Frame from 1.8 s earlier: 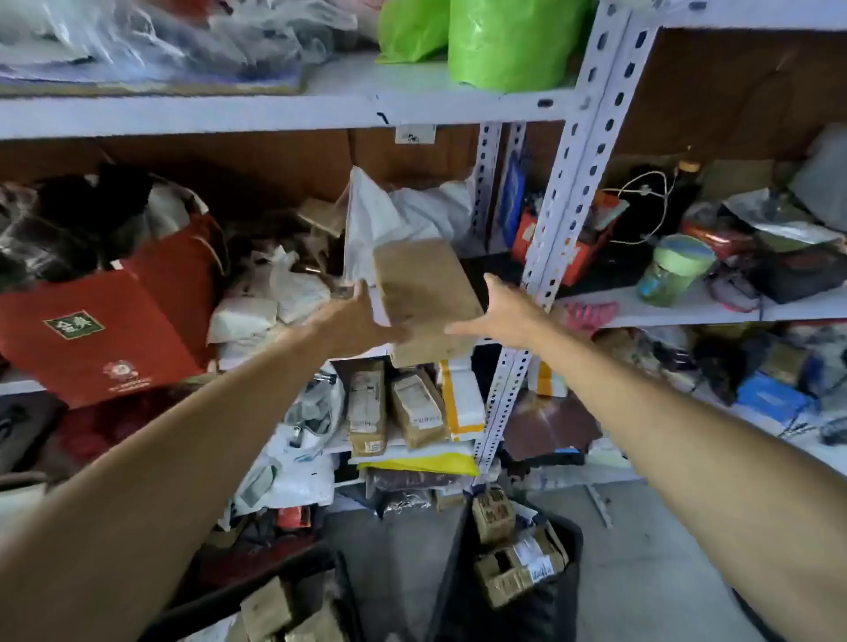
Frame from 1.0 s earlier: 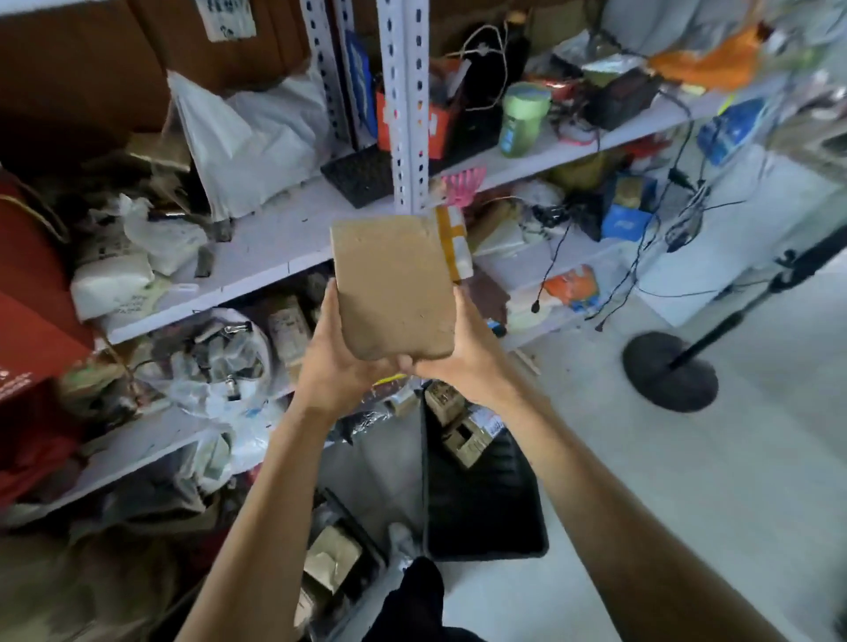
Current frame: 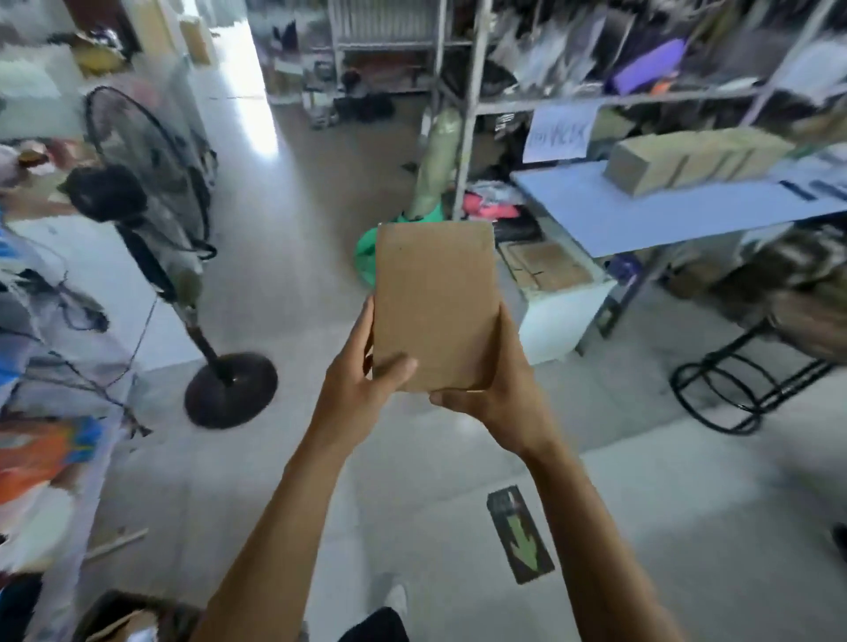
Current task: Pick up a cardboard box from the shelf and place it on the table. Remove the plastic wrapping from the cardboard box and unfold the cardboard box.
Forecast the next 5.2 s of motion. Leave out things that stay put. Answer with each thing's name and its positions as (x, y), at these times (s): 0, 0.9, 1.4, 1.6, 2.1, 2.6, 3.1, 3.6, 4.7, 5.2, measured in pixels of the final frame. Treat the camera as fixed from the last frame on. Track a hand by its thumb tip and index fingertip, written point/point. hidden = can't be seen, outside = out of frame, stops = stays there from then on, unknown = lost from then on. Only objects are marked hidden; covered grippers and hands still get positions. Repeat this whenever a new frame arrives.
brown cardboard box: (435, 306) (764, 195) (785, 153) (814, 141) outside (796, 110) (777, 100) (762, 109) (743, 178) (741, 177)
left hand: (416, 356)/(372, 292) (737, 241)/(713, 178) (774, 182)/(746, 144) (796, 169)/(777, 132) outside (801, 126)/(767, 111) (785, 116)/(750, 103) (780, 121)/(745, 107) (741, 193)/(743, 187) (743, 190)/(748, 188)
right hand: (430, 394)/(480, 302) (738, 243)/(794, 194) (765, 188)/(816, 150) (791, 171)/(840, 142) outside (794, 131)/(819, 103) (786, 113)/(789, 95) (773, 128)/(757, 110) (754, 190)/(738, 181) (751, 194)/(734, 187)

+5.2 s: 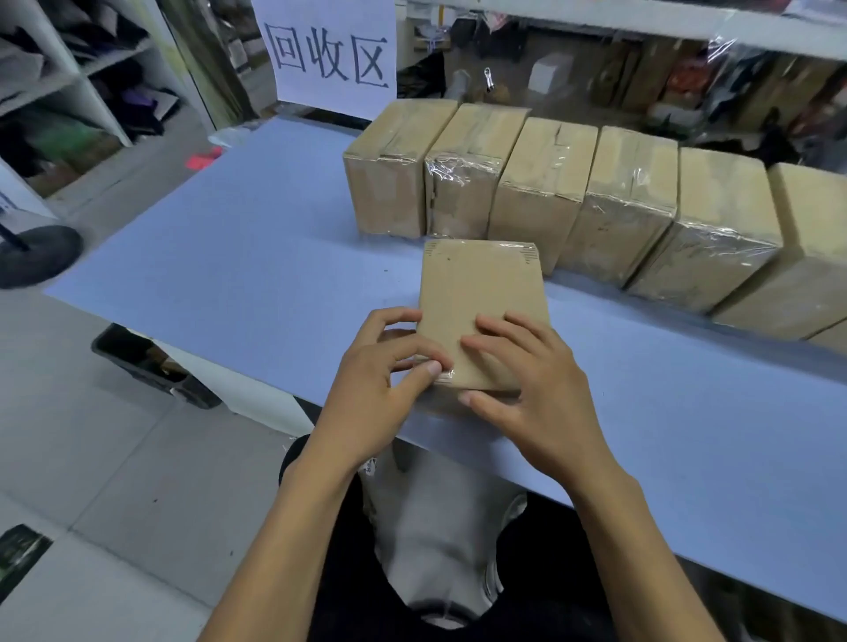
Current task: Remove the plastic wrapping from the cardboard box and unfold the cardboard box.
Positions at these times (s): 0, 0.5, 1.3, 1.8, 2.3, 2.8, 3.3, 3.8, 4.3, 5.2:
brown cardboard box: (482, 318) (485, 319) (483, 320) (494, 312) (546, 303) (606, 326) (621, 331) (608, 329) stops
clear plastic tape: hidden hidden hidden (445, 353) (513, 307) (611, 342) (631, 349) (639, 368) (646, 384) (640, 363)
left hand: (435, 360)/(451, 365) (436, 358)/(451, 352) (446, 364)/(445, 372) (434, 356)/(443, 366) (498, 315)/(504, 331) (588, 362)/(596, 342) (647, 417)/(630, 365) (662, 388)/(653, 388) (665, 381)/(636, 386) (668, 369)/(639, 372)
right hand: (463, 390)/(464, 337) (467, 385)/(470, 336) (463, 389)/(481, 311) (477, 372)/(481, 328) (539, 367)/(556, 315) (638, 397)/(654, 371) (688, 389)/(685, 389) (661, 411)/(689, 385) (638, 417)/(676, 358) (657, 406)/(667, 377)

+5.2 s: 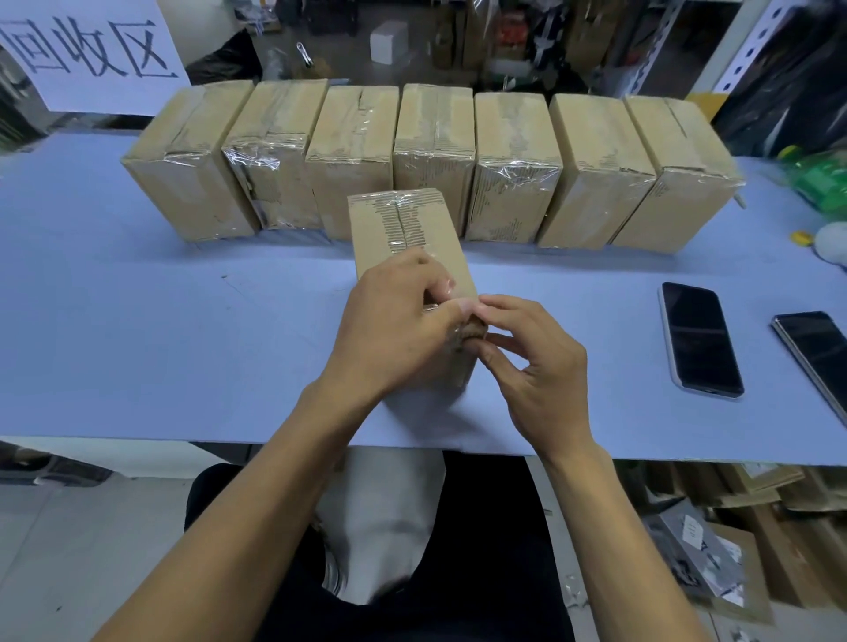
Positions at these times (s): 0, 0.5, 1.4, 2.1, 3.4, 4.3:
brown cardboard box: (417, 278) (404, 281) (386, 280) (383, 282) (381, 283) (374, 281)
clear plastic tape: (443, 302) (434, 298) (400, 292) (391, 301) (363, 295) (354, 291)
left hand: (467, 300)/(446, 310) (431, 296)/(414, 317) (384, 305)/(374, 324) (376, 285)/(399, 291) (348, 287)/(330, 304) (332, 272)/(321, 304)
right hand: (478, 336)/(476, 307) (475, 333)/(474, 312) (443, 331)/(433, 310) (420, 341)/(415, 299) (409, 335)/(411, 307) (387, 337)/(382, 318)

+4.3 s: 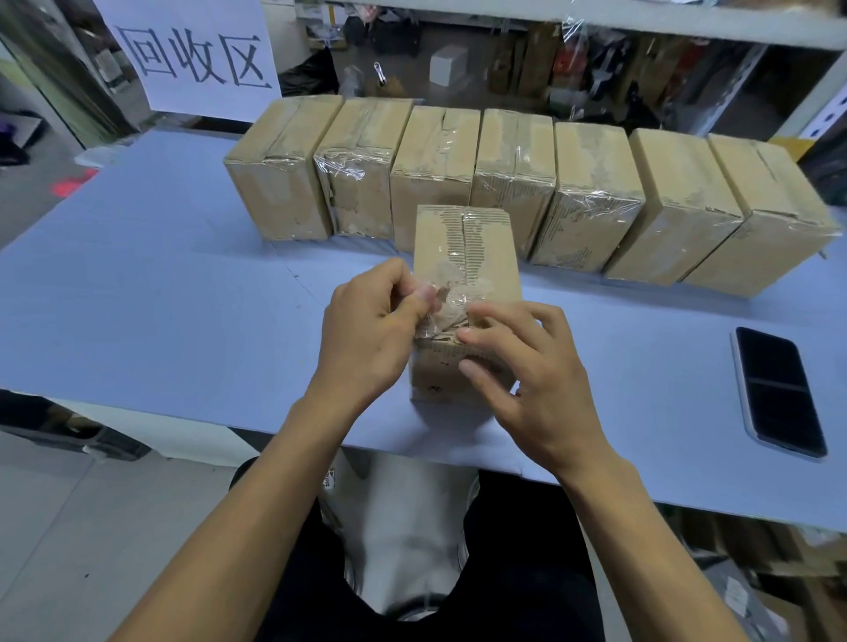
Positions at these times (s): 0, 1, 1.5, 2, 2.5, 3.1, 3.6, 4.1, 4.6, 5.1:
brown cardboard box: (466, 297) (465, 296) (453, 298) (419, 317) (412, 293) (413, 312) (416, 300) (411, 301) (430, 324) (427, 333)
clear plastic tape: (447, 304) (440, 289) (435, 281) (460, 251) (472, 258) (458, 280) (441, 270) (435, 264) (448, 281) (456, 293)
left hand: (428, 285)/(415, 314) (412, 333)/(405, 337) (406, 315)/(411, 305) (444, 249)/(436, 229) (444, 288)/(446, 284) (447, 273)/(454, 287) (442, 271)/(461, 264) (422, 247)/(431, 255) (456, 271)/(462, 242) (451, 282)/(461, 277)
right hand: (470, 353)/(465, 333) (463, 347)/(456, 325) (464, 351)/(454, 329) (431, 374)/(445, 361) (416, 353)/(452, 335) (482, 351)/(483, 321) (453, 313)/(471, 276) (447, 315)/(473, 283) (468, 368)/(498, 291) (437, 359)/(474, 264)

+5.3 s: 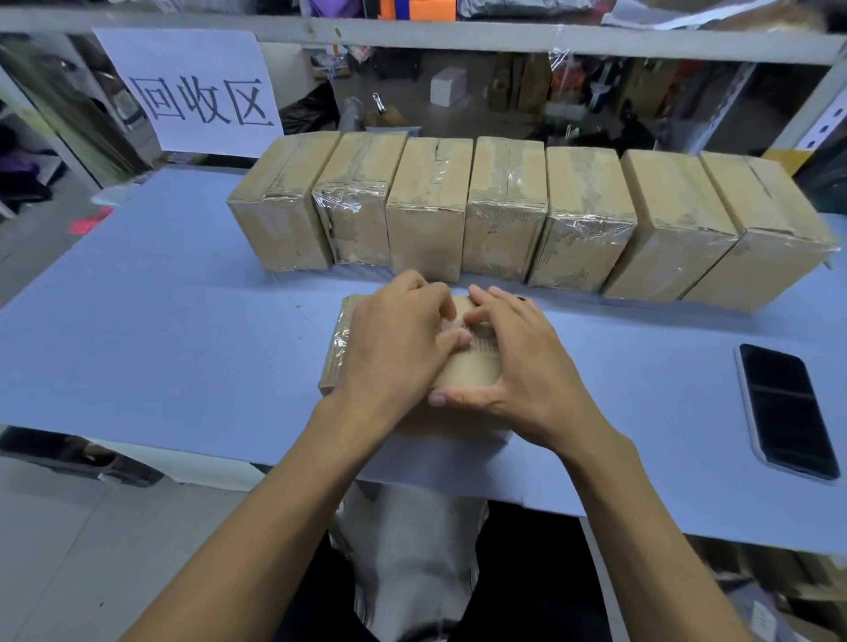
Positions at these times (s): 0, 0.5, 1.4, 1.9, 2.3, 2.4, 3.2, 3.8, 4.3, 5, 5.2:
clear plastic tape: hidden hidden hidden (350, 318) (330, 328) (330, 324) (323, 327) (317, 348) (316, 349) (325, 389) (325, 390)
left hand: (468, 327)/(451, 312) (454, 310)/(440, 307) (409, 308)/(398, 306) (333, 308)/(345, 285) (321, 319)/(316, 295) (307, 310)/(315, 304) (334, 319)/(320, 326) (301, 337)/(317, 335) (291, 343)/(306, 350) (323, 388)/(327, 393) (326, 393)/(332, 399)
right hand: (429, 395)/(468, 292) (408, 409)/(453, 317) (372, 395)/(423, 324) (347, 409)/(399, 311) (350, 416)/(374, 308) (350, 418)/(375, 313) (306, 409)/(356, 319) (331, 429)/(341, 306) (337, 423)/(336, 309) stops

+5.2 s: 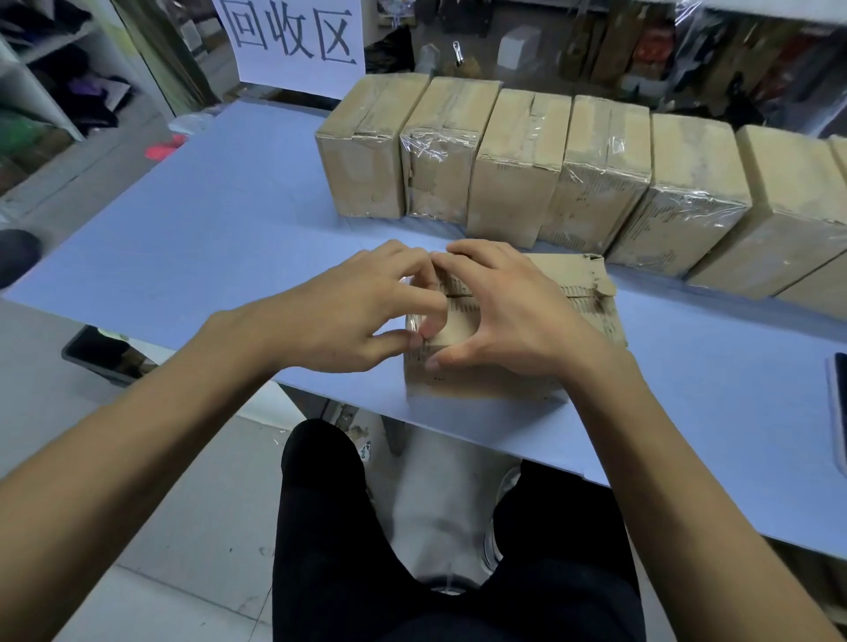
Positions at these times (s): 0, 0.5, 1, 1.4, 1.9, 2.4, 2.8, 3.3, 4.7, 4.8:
brown cardboard box: (511, 324) (509, 325) (508, 323) (509, 323) (508, 323) (509, 324) (510, 323) (509, 322) (507, 320) (492, 314)
clear plastic tape: (414, 331) (408, 321) (394, 288) (394, 288) (390, 290) (397, 292) (396, 284) (396, 277) hidden hidden
left hand: (419, 333)/(425, 339) (393, 327)/(405, 341) (399, 360)/(379, 352) (399, 356)/(397, 357) (362, 288)/(348, 292) (389, 309)/(389, 305) (390, 314)/(402, 316) (398, 284)/(389, 287) (399, 289)/(418, 280) (405, 304)/(427, 294)
right hand: (421, 367)/(428, 259) (447, 371)/(436, 253) (439, 372)/(433, 252) (441, 368)/(434, 250) (440, 368)/(433, 249) (439, 367)/(432, 248) (437, 368)/(432, 250) (438, 363)/(432, 247) (476, 383)/(445, 289) (511, 375)/(478, 288)

